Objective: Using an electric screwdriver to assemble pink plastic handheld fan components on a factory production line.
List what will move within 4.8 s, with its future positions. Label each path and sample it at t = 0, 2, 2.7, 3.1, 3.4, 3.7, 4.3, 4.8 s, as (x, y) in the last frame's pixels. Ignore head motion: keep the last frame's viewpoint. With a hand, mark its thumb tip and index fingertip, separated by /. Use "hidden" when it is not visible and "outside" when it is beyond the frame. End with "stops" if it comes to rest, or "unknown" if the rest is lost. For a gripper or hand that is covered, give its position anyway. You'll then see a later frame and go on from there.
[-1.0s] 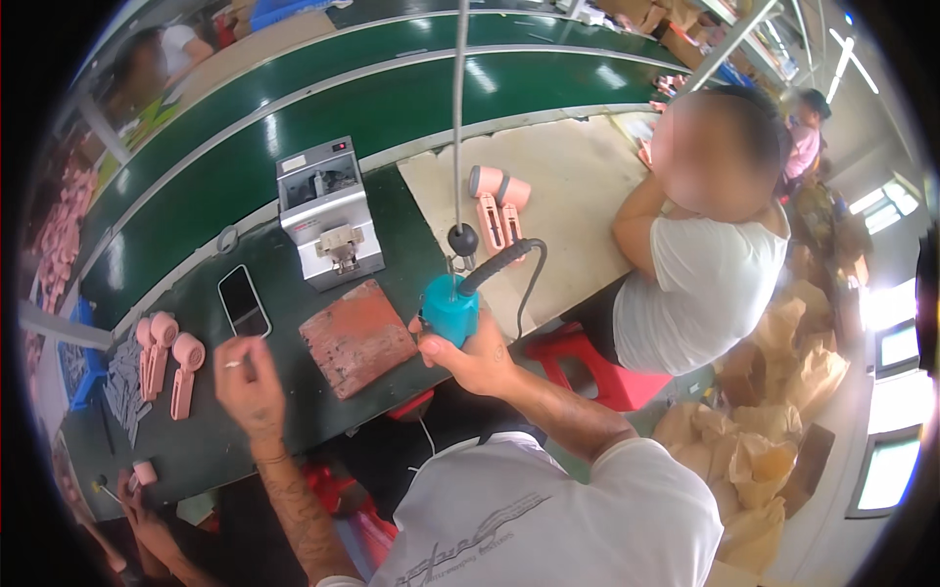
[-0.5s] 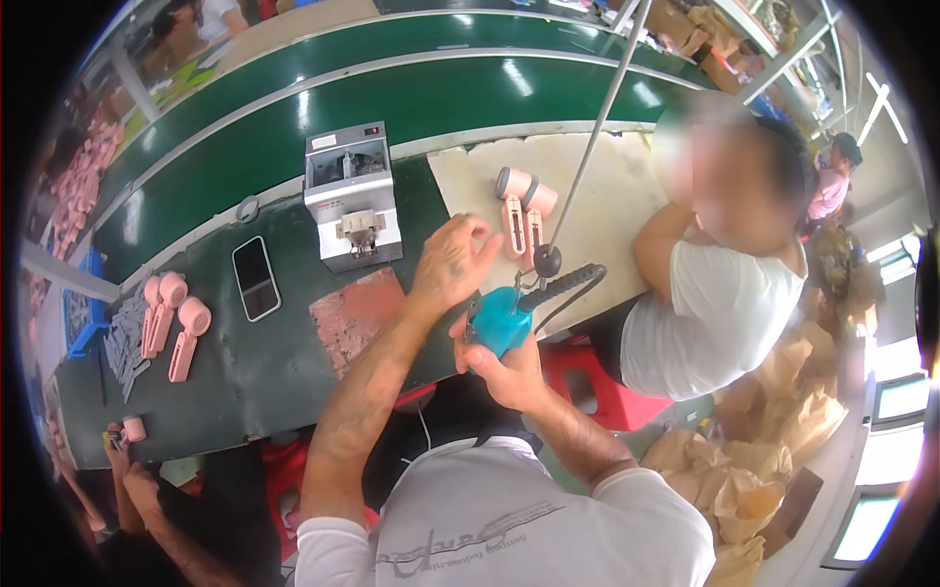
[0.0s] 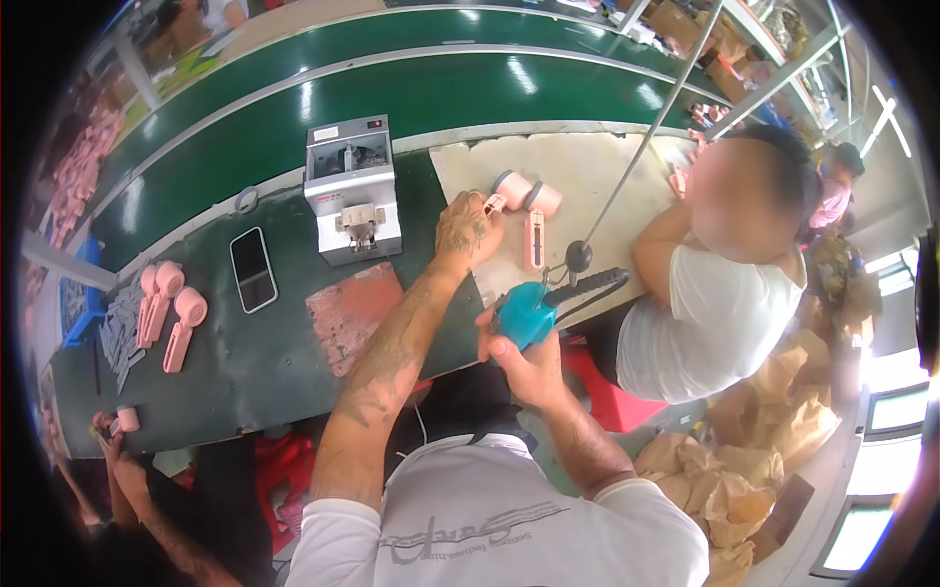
teal electric screwdriver: (524, 316) (499, 276) (442, 251) (443, 254) (444, 256) (444, 256) (446, 224) (375, 162)
pink handheld fan: (501, 198) (411, 303) (388, 316) (390, 316) (385, 317) (385, 316) (389, 310) (395, 298)
left hand: (500, 216)/(484, 206) (409, 317)/(387, 303) (405, 319)/(379, 317) (405, 323)/(380, 309) (404, 318)/(384, 298) (404, 321)/(387, 304) (403, 318)/(386, 303) (407, 309)/(391, 285)
right hand: (486, 342)/(482, 320) (462, 301)/(430, 261) (418, 278)/(395, 242) unknown

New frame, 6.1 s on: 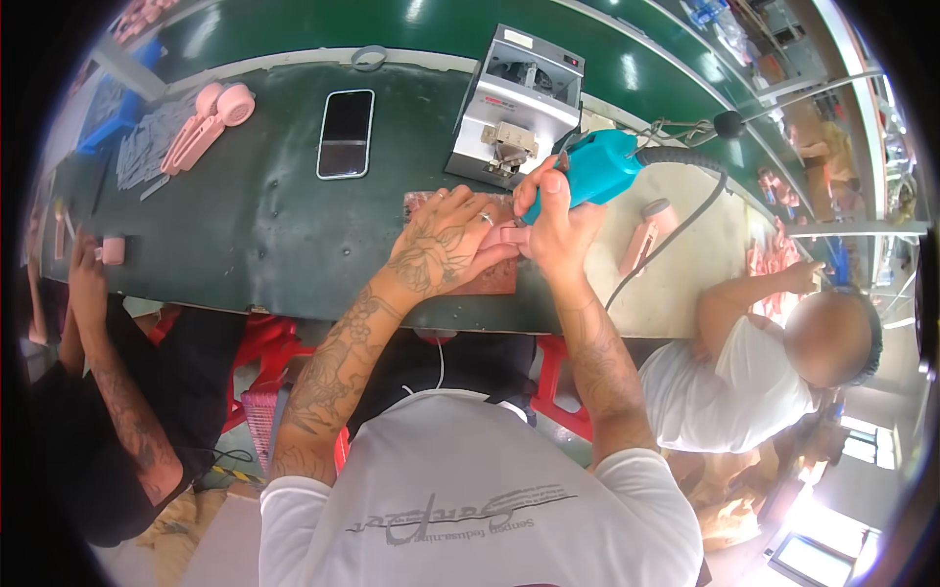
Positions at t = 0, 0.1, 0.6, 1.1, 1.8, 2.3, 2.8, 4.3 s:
teal electric screwdriver: (595, 170) (590, 160) (586, 111) (622, 199) (604, 200) (649, 319) (617, 327) (629, 217)
pink handheld fan: (513, 235) (512, 237) (513, 239) (511, 237) (506, 233) (395, 219) (198, 158) (198, 158)
pink handheld fan: (649, 233) (649, 233) (649, 233) (649, 233) (649, 233) (649, 233) (649, 233) (499, 237)
left hand: (508, 250)/(492, 216) (505, 247)/(499, 216) (499, 246)/(500, 218) (493, 243)/(493, 218) (494, 240)/(497, 219) (382, 231)/(390, 222) (453, 182)/(447, 153) (493, 250)/(485, 220)
right hand: (541, 168)/(536, 171) (542, 160)/(534, 158) (542, 104)/(533, 105) (573, 196)/(555, 180) (550, 202)/(542, 201) (635, 335)/(590, 285) (583, 343)/(557, 304) (591, 215)/(562, 189)

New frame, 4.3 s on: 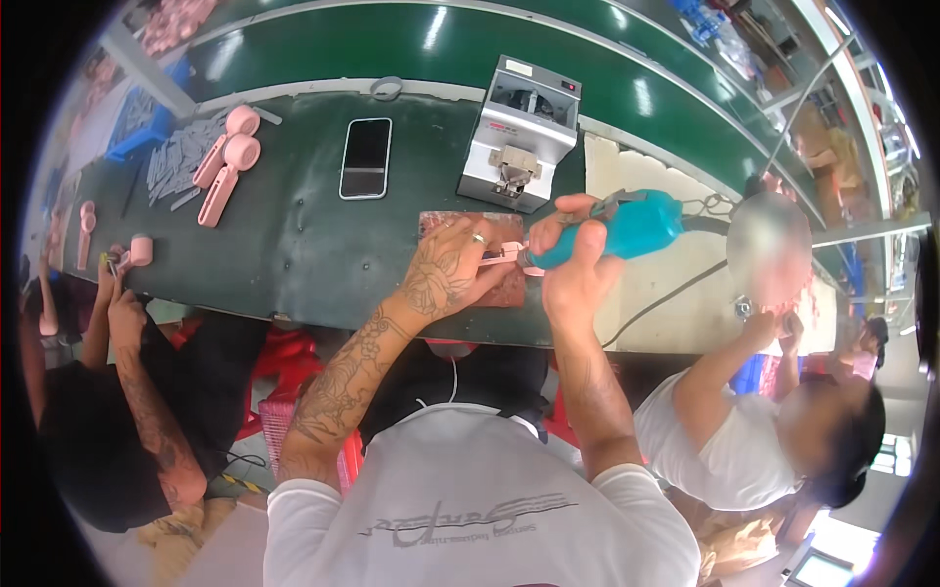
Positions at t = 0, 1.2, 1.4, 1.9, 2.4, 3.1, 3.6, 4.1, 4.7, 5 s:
teal electric screwdriver: (624, 227) (611, 229) (613, 230) (638, 216) (575, 125) (604, 168) (591, 173) (588, 128) (622, 189) (613, 202)
left hand: (504, 266)/(496, 238) (514, 273)/(501, 248) (513, 276)/(497, 256) (515, 265)/(515, 237) (518, 260)/(514, 230) stops
right hand: (587, 226)/(562, 204) (563, 226)/(547, 196) (568, 231)/(549, 197) (600, 203)/(568, 172) (533, 118)/(527, 124) (555, 164)/(549, 162) (545, 172)/(546, 178) (543, 121)/(538, 123) (573, 183)/(558, 177) (568, 201)/(555, 193)

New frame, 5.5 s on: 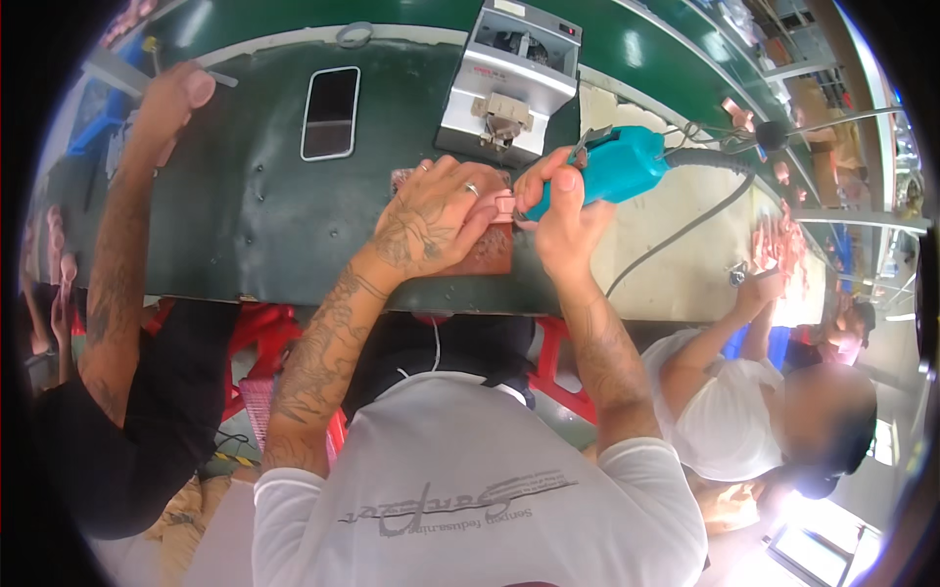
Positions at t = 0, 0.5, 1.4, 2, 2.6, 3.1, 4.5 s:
teal electric screwdriver: (613, 169) (661, 268) (562, 217) (572, 228) (559, 234) (562, 219) (582, 205)
pink handheld fan: (504, 205) (510, 254) (190, 144) (190, 144) (190, 144) (190, 144) hidden
left hand: (493, 215)/(499, 188) (478, 257)/(490, 240) (272, 146)/(265, 135) (266, 136)/(264, 133) (270, 137)/(268, 135) (268, 137)/(265, 136) (266, 145)/(263, 145)
right hand: (551, 171)/(540, 176) (641, 267)/(601, 234) (534, 236)/(545, 208) (542, 253)/(544, 229) (528, 265)/(531, 234) (533, 249)/(537, 218) (556, 220)/(559, 198)

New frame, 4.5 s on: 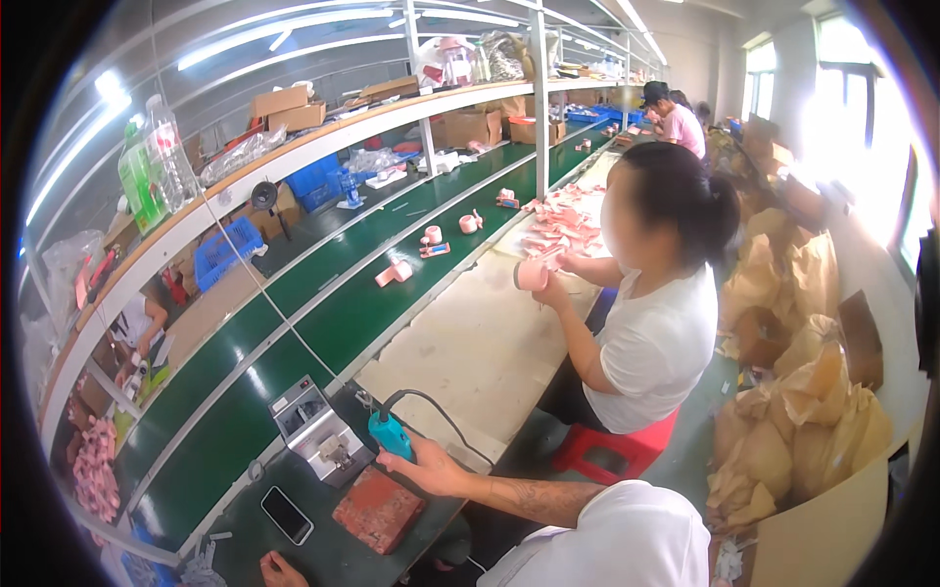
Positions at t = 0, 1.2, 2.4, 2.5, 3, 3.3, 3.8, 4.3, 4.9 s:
teal electric screwdriver: (391, 436) (450, 436) (318, 407) (319, 408) (348, 408) (350, 412) (350, 414) (318, 410) (356, 417)
pink handheld fan: (539, 269) (417, 389) (378, 477) (379, 477) (376, 477) stops
left hand: (272, 553)/(271, 556) (436, 396)/(415, 399) (395, 484)/(374, 477) (394, 484)/(374, 475) (393, 484)/(372, 476) (394, 485)/(373, 480) (391, 485)/(370, 480) (381, 486)/(372, 475) (380, 488)/(370, 472)
right hand: (384, 458)/(386, 444) (432, 464)/(427, 451) (303, 429)/(308, 428) (306, 431)/(312, 431) (333, 436)/(334, 435) (334, 439)/(340, 437) (336, 439)/(350, 446) (303, 432)/(307, 430) (340, 446)/(344, 442)

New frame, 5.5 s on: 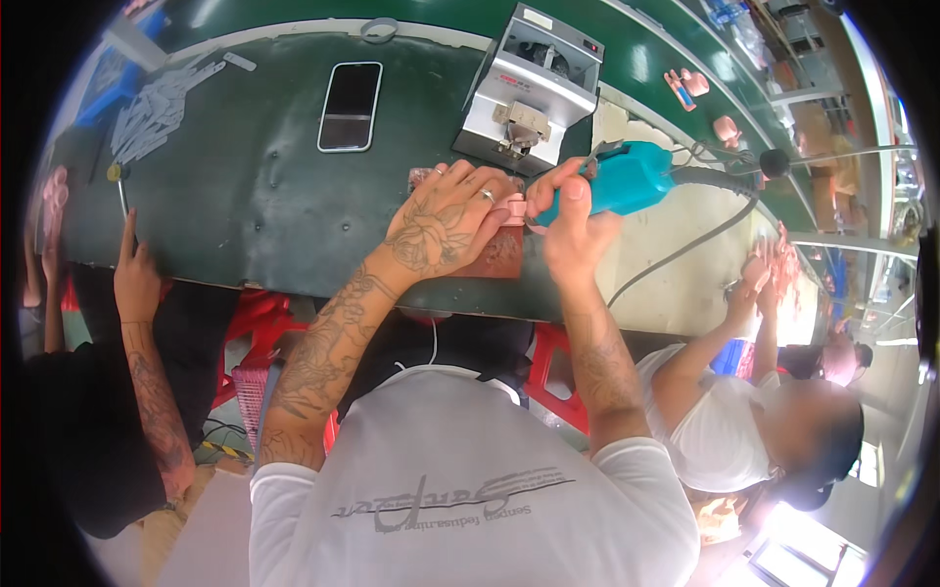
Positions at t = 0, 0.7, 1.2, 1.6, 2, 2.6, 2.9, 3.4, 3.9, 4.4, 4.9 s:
teal electric screwdriver: (623, 179) (695, 238) (641, 138) (649, 153) (640, 156) (639, 155) (639, 156) (636, 157) stops
pink handheld fan: (515, 210) (288, 269) (104, 194) stops
left hand: (498, 217)/(507, 189) (392, 200)/(407, 189) (246, 133)/(232, 112) (292, 135)/(275, 122) stops
right hand: (569, 175)/(555, 175) (703, 226)/(669, 201) (608, 122)/(590, 132) (592, 135)/(591, 132) (584, 135)/(595, 124) (578, 138)/(595, 126) (580, 143)/(589, 129) stops

